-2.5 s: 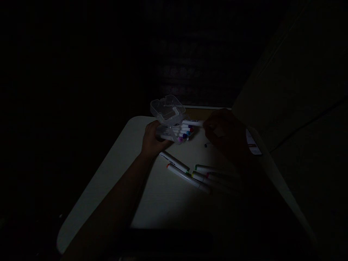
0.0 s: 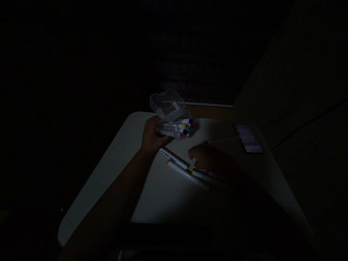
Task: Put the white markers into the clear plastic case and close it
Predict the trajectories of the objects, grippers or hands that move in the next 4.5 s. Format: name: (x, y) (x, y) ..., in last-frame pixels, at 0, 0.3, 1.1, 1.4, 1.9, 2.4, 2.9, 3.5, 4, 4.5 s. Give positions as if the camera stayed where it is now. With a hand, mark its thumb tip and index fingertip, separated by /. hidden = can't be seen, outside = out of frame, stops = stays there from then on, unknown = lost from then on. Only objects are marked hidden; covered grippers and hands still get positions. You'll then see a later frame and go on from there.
white marker with dark green caps: hidden hidden (212, 153) (210, 152) (206, 152) (200, 150) (201, 137) (203, 126) (202, 126) (207, 122)
right hand: (197, 167)/(191, 162) (199, 161)/(192, 159) (206, 139)/(200, 138) (208, 136)/(203, 137) (209, 135)/(203, 136) (210, 133)/(205, 135) (217, 125)/(212, 122) (227, 117)/(221, 110) (227, 116)/(222, 110) (232, 114)/(227, 107)

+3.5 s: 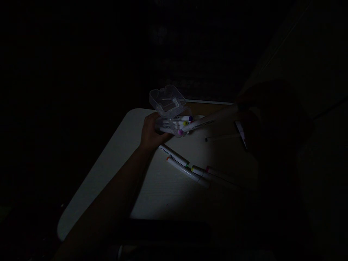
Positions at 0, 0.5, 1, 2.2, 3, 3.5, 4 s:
white marker with dark green caps: (211, 118) (210, 119) (215, 115) (194, 120) (187, 121) (177, 122) hidden
right hand: (236, 110)/(230, 102) (236, 109)/(230, 102) (241, 107)/(235, 100) (208, 124)/(203, 124) (201, 126)/(196, 124) (204, 123)/(199, 124) (196, 158)/(195, 154)

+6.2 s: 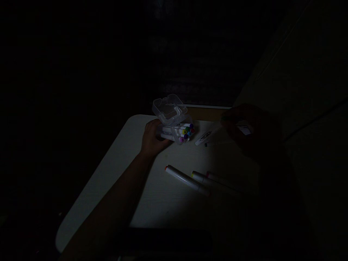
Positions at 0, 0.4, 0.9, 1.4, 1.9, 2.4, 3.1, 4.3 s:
white marker with green caps: (210, 133) (216, 121) (196, 126) (186, 130) (171, 131) hidden hidden hidden
white marker with black caps: (222, 142) (222, 142) (222, 142) (222, 142) (222, 142) (222, 142) (214, 134) (202, 117)
right hand: (224, 123)/(221, 119) (242, 116)/(235, 107) (212, 126)/(206, 121) (204, 133)/(198, 129) (206, 132)/(200, 131) (216, 140)/(209, 137) (211, 134)/(206, 132) (215, 121)/(210, 116)

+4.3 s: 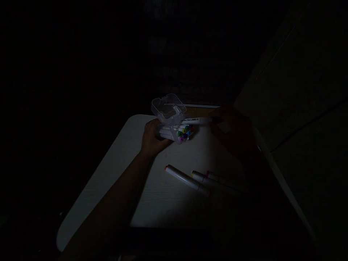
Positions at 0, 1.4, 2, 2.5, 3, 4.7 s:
white marker with yellow caps: (213, 183) hidden (208, 163) (211, 121) (194, 123) hidden
right hand: (211, 124)/(207, 119) (191, 178)/(191, 174) (208, 147)/(201, 142) (237, 121)/(230, 116) (210, 125)/(206, 126) unknown

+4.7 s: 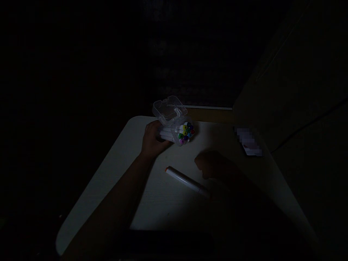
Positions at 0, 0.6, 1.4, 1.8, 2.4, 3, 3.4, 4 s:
white marker with pink caps: hidden (206, 150) (197, 127) (188, 130) (183, 133) (173, 131) hidden hidden
white marker with orange caps: (189, 182) (189, 182) (189, 182) (189, 182) (189, 182) (189, 182) (184, 173) (199, 147)

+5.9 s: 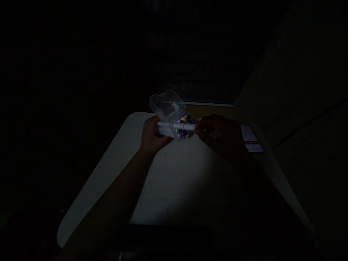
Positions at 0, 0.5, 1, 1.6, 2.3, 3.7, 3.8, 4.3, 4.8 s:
clear plastic case with hinged lid: (172, 121) (173, 121) (173, 124) (179, 127) (188, 128) stops
white marker with orange caps: (181, 126) (169, 125) hidden hidden hidden hidden hidden hidden hidden
left hand: (173, 136)/(162, 118) (173, 136)/(163, 118) (173, 139)/(164, 120) (181, 146)/(176, 129) (187, 156)/(186, 136) (186, 151)/(186, 139) stops
right hand: (195, 130)/(192, 127) (187, 139)/(178, 131) (197, 124)/(195, 113) (194, 125)/(190, 110) (203, 117)/(204, 101) (189, 136)/(186, 117) (189, 136)/(186, 118) (190, 133)/(185, 119) (192, 132)/(187, 119)

